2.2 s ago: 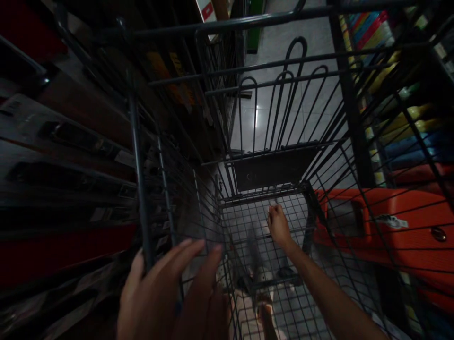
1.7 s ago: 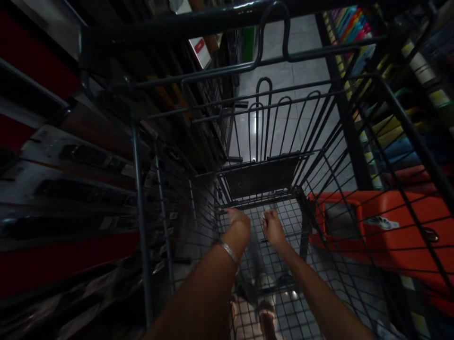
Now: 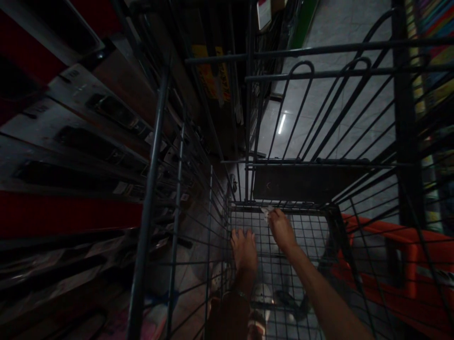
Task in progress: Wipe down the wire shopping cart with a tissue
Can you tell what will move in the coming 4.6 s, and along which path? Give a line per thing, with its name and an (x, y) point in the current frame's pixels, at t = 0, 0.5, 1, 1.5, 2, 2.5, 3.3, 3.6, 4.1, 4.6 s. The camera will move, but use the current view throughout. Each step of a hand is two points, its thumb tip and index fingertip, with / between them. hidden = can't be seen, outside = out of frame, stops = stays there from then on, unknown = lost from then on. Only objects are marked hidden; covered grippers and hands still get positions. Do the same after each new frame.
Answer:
crumpled white tissue: (265, 212) (232, 209) (274, 212) (321, 217) (298, 214) (304, 212) (293, 225) (288, 228) (289, 239) (274, 221)
right hand: (268, 218)/(265, 218) (234, 218)/(227, 213) (281, 220)/(273, 218) (321, 219)/(317, 214) (301, 219)/(295, 211) (308, 217)/(301, 209) (298, 236)/(289, 226) (289, 238)/(284, 225) (300, 250)/(286, 244) (274, 223)/(275, 220)

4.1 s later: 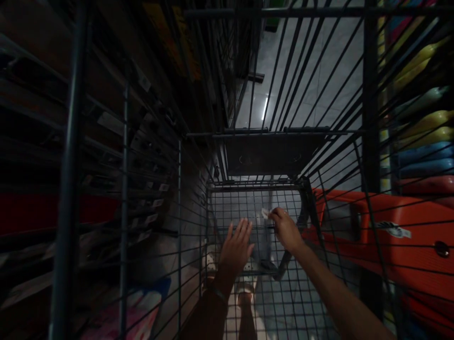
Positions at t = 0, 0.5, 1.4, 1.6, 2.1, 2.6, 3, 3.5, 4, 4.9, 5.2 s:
crumpled white tissue: (266, 214) (252, 199) (248, 208) (268, 205) (296, 199) (279, 191) (281, 210) (258, 232) (187, 206) (151, 169) (154, 151)
left hand: (255, 244)/(252, 223) (255, 244)/(252, 223) (256, 245)/(253, 224) (255, 244)/(254, 224) (250, 243)/(253, 224) (249, 243)/(253, 224) (252, 243)/(253, 224) (245, 233)/(243, 220) (150, 177)/(156, 134) (66, 166)/(93, 138) (67, 167)/(92, 137)
right hand: (276, 222)/(264, 219) (252, 202)/(253, 199) (251, 210)/(249, 211) (273, 209)/(268, 211) (287, 200)/(292, 198) (279, 195)/(276, 194) (289, 218)/(282, 211) (257, 240)/(255, 235) (191, 225)/(181, 209) (138, 182)/(145, 174) (152, 163)/(145, 155)

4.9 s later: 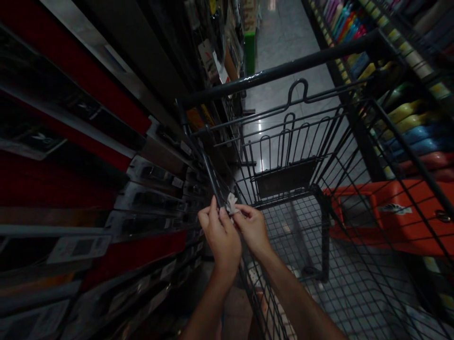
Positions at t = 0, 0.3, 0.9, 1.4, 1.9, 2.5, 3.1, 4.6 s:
crumpled white tissue: (232, 204) (228, 194) (221, 177) (223, 185) (219, 178) (210, 166) (215, 173) (229, 205)
left hand: (220, 210)/(214, 196) (221, 210)/(216, 196) (210, 183)/(212, 184) (211, 181)/(214, 184) (211, 182)/(213, 184) (211, 182)/(213, 183) (211, 184)/(214, 183) (222, 213)/(227, 212)
right hand: (231, 212)/(227, 207) (229, 201)/(223, 197) (225, 185)/(218, 181) (224, 185)/(219, 187) (220, 182)/(216, 184) (213, 169)/(205, 171) (219, 176)/(209, 179) (233, 202)/(229, 206)

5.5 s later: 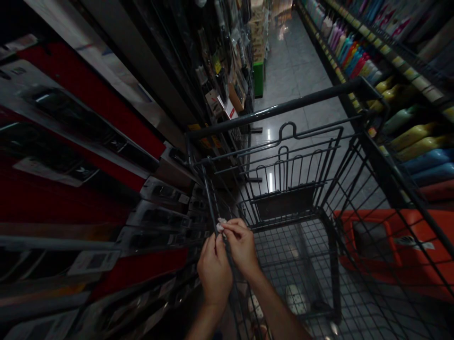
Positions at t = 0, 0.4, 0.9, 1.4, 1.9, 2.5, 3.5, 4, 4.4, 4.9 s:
crumpled white tissue: (221, 226) (234, 245) (221, 235) (223, 237) (235, 249) (224, 240) (240, 251) (229, 263) (237, 269) (250, 268)
left hand: (219, 238)/(224, 234) (219, 240)/(223, 240) (219, 245)/(222, 244) (219, 244)/(224, 245) (221, 252)/(227, 247) (219, 252)/(218, 241) (219, 253)/(221, 245) (228, 284)/(234, 274) (228, 294)/(233, 278) (226, 288)/(231, 271)
right hand: (225, 229)/(218, 227) (236, 242)/(233, 243) (227, 237)/(219, 235) (229, 240)/(221, 240) (239, 248)/(236, 251) (228, 243)/(222, 242) (242, 251)/(240, 251) (232, 266)/(228, 266) (242, 279)/(236, 284) (251, 271)/(248, 273)

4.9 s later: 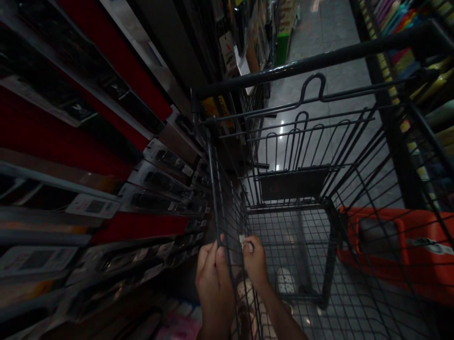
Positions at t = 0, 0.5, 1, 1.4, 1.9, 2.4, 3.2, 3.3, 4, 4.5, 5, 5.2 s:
crumpled white tissue: (245, 242) (235, 234) (222, 244) (239, 248) (243, 245) (234, 255) (232, 246) (230, 258) (236, 232) (232, 239) (243, 239) (229, 240)
left hand: (219, 251)/(225, 238) (220, 251)/(224, 238) (218, 253)/(228, 254) (217, 250)/(227, 242) (217, 250)/(226, 239) (220, 252)/(224, 240) (224, 197)/(232, 177) (223, 198)/(226, 173) (221, 196)/(222, 194) stops
right hand: (245, 244)/(243, 246) (236, 238)/(234, 231) (226, 249)/(222, 250) (242, 250)/(239, 252) (245, 243)/(244, 243) (232, 261)/(230, 254) (231, 256)/(225, 249) (232, 267)/(225, 257) (234, 237)/(236, 220) (229, 244)/(226, 240) (243, 249)/(238, 241) (230, 245)/(219, 234)

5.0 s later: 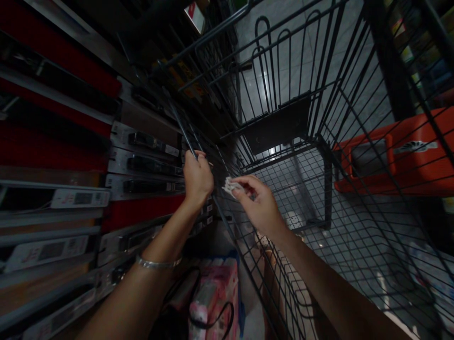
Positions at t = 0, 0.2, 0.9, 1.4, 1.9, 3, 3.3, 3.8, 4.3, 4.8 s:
crumpled white tissue: (231, 186) (217, 190) (239, 236) (219, 183) (237, 224) (265, 232) (254, 221) (245, 214) (259, 211) (246, 211)
left hand: (200, 155)/(204, 155) (199, 155)/(203, 155) (199, 156)/(204, 156) (198, 156)/(204, 158) (203, 163)/(206, 161) (222, 195)/(218, 187) (225, 204)/(222, 194) stops
right hand: (233, 195)/(226, 189) (220, 194)/(206, 187) (242, 241)/(230, 234) (219, 184)/(212, 181) (242, 234)/(233, 232) (263, 221)/(264, 219) (250, 215)/(250, 214) (249, 213)/(244, 210) (256, 207)/(257, 204) (242, 208)/(239, 207)

